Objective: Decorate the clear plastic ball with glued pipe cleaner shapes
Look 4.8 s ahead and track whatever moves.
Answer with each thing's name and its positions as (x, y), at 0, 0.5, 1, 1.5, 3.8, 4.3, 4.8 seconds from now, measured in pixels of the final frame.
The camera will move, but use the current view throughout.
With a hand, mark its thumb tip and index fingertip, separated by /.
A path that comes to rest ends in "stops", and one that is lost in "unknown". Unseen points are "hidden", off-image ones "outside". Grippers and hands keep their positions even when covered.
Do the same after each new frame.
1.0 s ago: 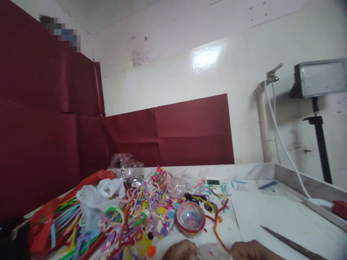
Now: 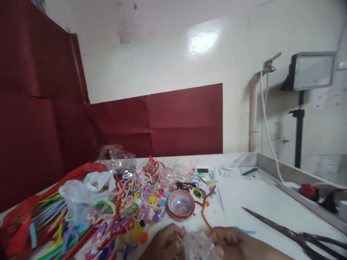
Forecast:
clear plastic ball with green nose and red mouth: (198, 248) outside outside outside outside stops
pink pipe cleaner eye with blue center: hidden hidden hidden hidden hidden (104, 251) (163, 241)
left hand: (186, 242)/(182, 243) (186, 239)/(189, 242) (189, 254)/(189, 235) (188, 250)/(189, 235) outside/(118, 250) (107, 248)/(99, 249) (163, 237)/(153, 240)
right hand: (216, 255)/(213, 253) (209, 241)/(214, 252) (209, 248)/(210, 249) (234, 245)/(218, 236) unknown

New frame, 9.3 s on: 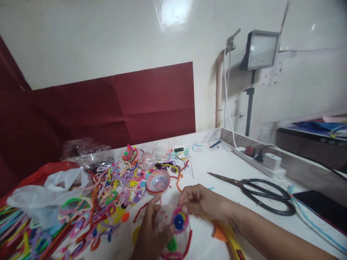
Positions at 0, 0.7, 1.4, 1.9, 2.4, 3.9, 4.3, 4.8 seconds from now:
pink pipe cleaner eye with blue center: (179, 221) (180, 225) (180, 227) (183, 233) (183, 232) (184, 229) stops
left hand: (169, 221)/(159, 199) (169, 227)/(157, 201) (171, 230)/(159, 201) (119, 218)/(126, 213) (71, 238)/(76, 236) (151, 223)/(149, 216) (152, 222)/(149, 222) (153, 228)/(151, 216)
right hand: (177, 212)/(182, 208) (179, 223)/(175, 207) (179, 237)/(172, 210) (180, 232)/(171, 213) (180, 231)/(172, 214) (181, 233)/(176, 210) stops

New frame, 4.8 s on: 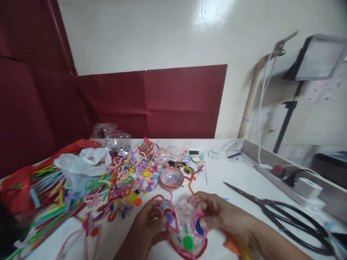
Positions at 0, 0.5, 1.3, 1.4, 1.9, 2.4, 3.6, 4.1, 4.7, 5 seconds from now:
pink pipe cleaner eye with purple center: (169, 216) (168, 214) (120, 218) stops
pink pipe cleaner eye with blue center: hidden hidden hidden hidden hidden hidden (113, 201) (108, 187) (140, 202) (150, 214)
left hand: (171, 216)/(166, 205) (169, 214)/(162, 204) (115, 207)/(114, 205) (105, 209)/(104, 211) (97, 211)/(96, 211) (85, 203)/(95, 197) (113, 200)/(110, 203) (109, 191)/(104, 192) (140, 196)/(139, 198) (152, 208)/(147, 211)
right hand: (201, 229)/(192, 206) (200, 206)/(193, 202) (205, 213)/(192, 207) (207, 214)/(191, 208) (203, 219)/(192, 207) (202, 217)/(191, 206) (202, 218)/(190, 210) (199, 221)/(191, 207) (199, 215)/(191, 204) (197, 215)/(191, 207)

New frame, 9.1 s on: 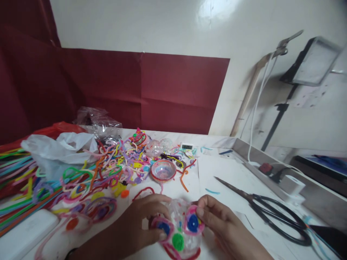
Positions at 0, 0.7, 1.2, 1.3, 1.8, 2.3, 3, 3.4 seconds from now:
clear plastic ball with green nose and red mouth: (181, 230) (184, 229) (182, 226) (181, 225) stops
pink pipe cleaner eye with blue center: (193, 222) (193, 216) (191, 212) (189, 211) (190, 212) (198, 201) (198, 204) (193, 202)
pink pipe cleaner eye with blue center: (162, 228) (167, 220) (165, 215) (166, 215) (163, 215) (162, 213) (159, 216) (159, 213)
left hand: (164, 238)/(169, 226) (172, 231)/(175, 217) (168, 230)/(167, 210) (168, 230)/(166, 209) (167, 229)/(162, 207) (168, 220)/(161, 204) (168, 223)/(159, 210) (167, 216)/(158, 209)
right hand: (197, 206)/(199, 216) (196, 204)/(198, 212) (191, 200)/(194, 206) (189, 199)/(192, 205) (191, 199)/(195, 206) (202, 191)/(204, 198) (200, 193)/(201, 196) (194, 192)/(194, 192)

